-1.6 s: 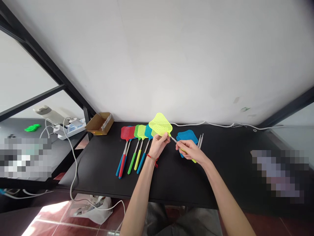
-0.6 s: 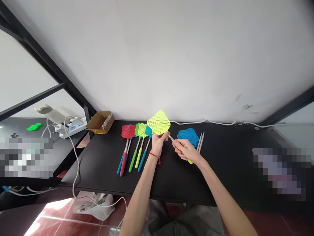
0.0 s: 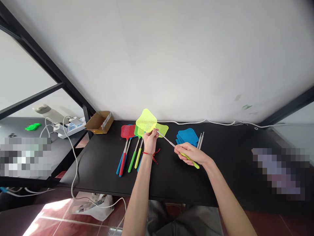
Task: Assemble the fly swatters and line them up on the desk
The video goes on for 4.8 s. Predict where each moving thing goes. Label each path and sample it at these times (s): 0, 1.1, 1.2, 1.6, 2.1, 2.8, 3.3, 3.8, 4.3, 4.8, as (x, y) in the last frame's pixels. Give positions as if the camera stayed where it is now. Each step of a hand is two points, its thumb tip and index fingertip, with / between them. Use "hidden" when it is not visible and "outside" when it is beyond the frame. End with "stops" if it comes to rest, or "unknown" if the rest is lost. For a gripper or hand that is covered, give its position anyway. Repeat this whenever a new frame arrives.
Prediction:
yellow fly swatter: (164, 137) (164, 133) (163, 134) (164, 135) (164, 135) (164, 136) (164, 136) (168, 136) (175, 139) (176, 139)
left hand: (157, 128)/(158, 132) (149, 125)/(152, 127) (147, 125)/(150, 126) (150, 126)/(154, 127) (150, 126)/(154, 127) (153, 127)/(156, 130) (154, 127)/(158, 131) (165, 131)/(162, 137) (175, 135)/(172, 140) (176, 134)/(173, 140)
right hand: (176, 147)/(181, 155) (185, 150)/(191, 158) (186, 151)/(191, 159) (184, 151)/(189, 159) (184, 151)/(189, 160) (183, 150)/(187, 159) (181, 149)/(185, 158) (181, 146)/(184, 155) (181, 144)/(183, 153) (180, 142)/(183, 153)

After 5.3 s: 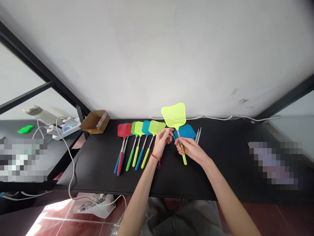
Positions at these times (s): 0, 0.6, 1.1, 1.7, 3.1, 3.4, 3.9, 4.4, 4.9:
yellow fly swatter: (178, 130) (183, 130) (156, 139) (154, 139) (145, 138) (148, 137) (151, 139) stops
yellow fly swatter: (152, 140) (152, 140) (152, 140) (152, 141) (143, 139) stops
telescopic metal rod: (199, 136) (199, 136) (199, 136) (199, 136) (202, 140) (203, 141) (203, 138) (204, 136) (197, 130)
blue handle grip: (177, 144) (177, 144) (177, 144) (177, 144) (177, 144) (177, 144) (177, 144) (176, 146) (165, 133)
left hand: (169, 130)/(174, 131) (180, 159)/(177, 168) (152, 165)/(149, 177) (151, 161)/(148, 165) (142, 155)/(140, 158) (145, 155)/(142, 158) (176, 142)/(173, 146) (176, 147)/(172, 147) (166, 135)/(168, 141)
right hand: (180, 138)/(176, 145) (182, 137)/(178, 144) (180, 140)/(174, 147) (183, 138)/(179, 144) (200, 139)/(202, 138) (201, 138)/(203, 138) (202, 136)/(203, 134) (203, 133)/(204, 132) (196, 127)/(195, 126)

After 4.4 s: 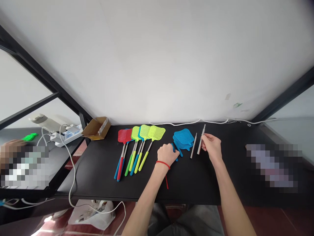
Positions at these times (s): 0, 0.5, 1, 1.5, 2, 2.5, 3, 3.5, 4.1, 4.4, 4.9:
telescopic metal rod: (201, 140) (194, 134) (189, 133) (188, 134) (188, 134) (188, 134) (186, 135) (183, 136) stops
blue handle grip: (175, 151) (164, 138) (167, 142) (169, 144) (169, 144) (169, 144) (170, 144) stops
left hand: (175, 151)/(171, 152) (164, 140)/(167, 145) (167, 143)/(166, 142) (169, 144)/(167, 144) (169, 144)/(167, 145) (169, 144)/(167, 145) (170, 145)/(168, 145) (173, 145)/(168, 147) stops
right hand: (201, 137)/(201, 136) (193, 132)/(192, 131) (189, 130)/(190, 132) (189, 131)/(189, 132) (189, 132)/(188, 133) (188, 132)/(187, 134) (183, 134)/(183, 136) (181, 136)/(179, 140) (176, 140)/(176, 143) (175, 140)/(174, 143) (179, 137)/(177, 140)

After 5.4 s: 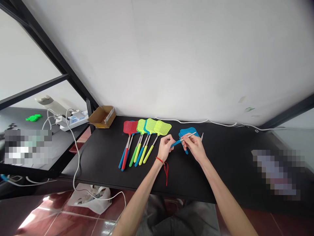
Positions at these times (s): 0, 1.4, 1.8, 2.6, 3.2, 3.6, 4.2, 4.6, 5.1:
blue swatter head: (187, 133) (189, 132) (188, 126) (163, 122) (162, 121) (161, 121) (163, 121) (162, 120) (163, 117)
telescopic metal rod: (189, 136) (207, 130) (209, 129) (177, 134) stops
blue handle grip: (177, 143) (205, 148) (205, 147) (189, 145) (189, 145) (189, 146) hidden hidden hidden
left hand: (176, 140)/(171, 144) (192, 139)/(183, 131) (185, 127)/(180, 125) (161, 125)/(158, 128) (162, 125)/(158, 127) (168, 129)/(164, 133) (170, 130)/(162, 138) (169, 130)/(160, 138) (168, 125)/(163, 133)
right hand: (184, 136)/(182, 139) (208, 126)/(202, 132) (208, 127)/(203, 130) (184, 141)/(178, 143) (183, 140)/(179, 144) (182, 142)/(183, 150) stops

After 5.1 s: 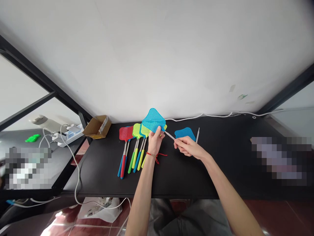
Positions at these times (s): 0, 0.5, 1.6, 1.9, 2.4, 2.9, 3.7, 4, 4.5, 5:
blue swatter head: (154, 120) (153, 122) (155, 121) (154, 123) (154, 122) (153, 122) (141, 123) (138, 123) (136, 123) (135, 122)
left hand: (160, 127)/(157, 135) (160, 129)/(154, 139) (167, 131)/(168, 134) (163, 130)/(164, 134) (163, 130)/(164, 134) (162, 129)/(161, 135) (150, 127)/(149, 133) (146, 127)/(146, 131) (145, 127)/(144, 130) (142, 126)/(144, 128)
right hand: (175, 139)/(178, 148) (175, 141)/(180, 149) (175, 139)/(178, 148) (174, 140)/(178, 149) (173, 140)/(179, 149) (173, 141)/(178, 149) (176, 144)/(183, 152) (180, 145)/(187, 153) (185, 146)/(192, 154) (185, 145)/(192, 154)

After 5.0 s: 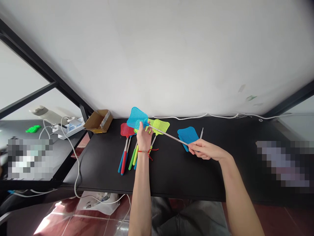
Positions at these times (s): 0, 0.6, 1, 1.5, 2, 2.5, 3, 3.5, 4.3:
blue swatter head: (137, 119) (148, 120) (160, 121) (157, 117) (181, 110) (160, 124) (162, 129) stops
telescopic metal rod: (169, 135) (172, 136) (176, 135) (174, 135) (180, 130) (157, 142) stops
telescopic metal rod: (202, 134) (202, 134) (202, 134) (202, 134) (202, 134) (202, 134) (200, 141) (200, 141) (205, 139)
blue handle grip: hidden hidden hidden (186, 146) (181, 149) (156, 156) (154, 157) (152, 160) (152, 160)
left hand: (145, 122)/(146, 125) (158, 125)/(158, 131) (169, 128)/(169, 136) (164, 124)/(171, 127) (184, 154)/(183, 159) (158, 160)/(156, 170) (153, 160)/(150, 166) (153, 159)/(148, 165) (185, 139)/(179, 144)
right hand: (189, 145)/(195, 154) (184, 142)/(190, 151) (180, 139)/(186, 148) (180, 137)/(182, 147) (179, 139)/(178, 147) (184, 139)/(184, 151) (202, 131)/(205, 138) (200, 136)/(202, 140) (203, 135)/(204, 138)

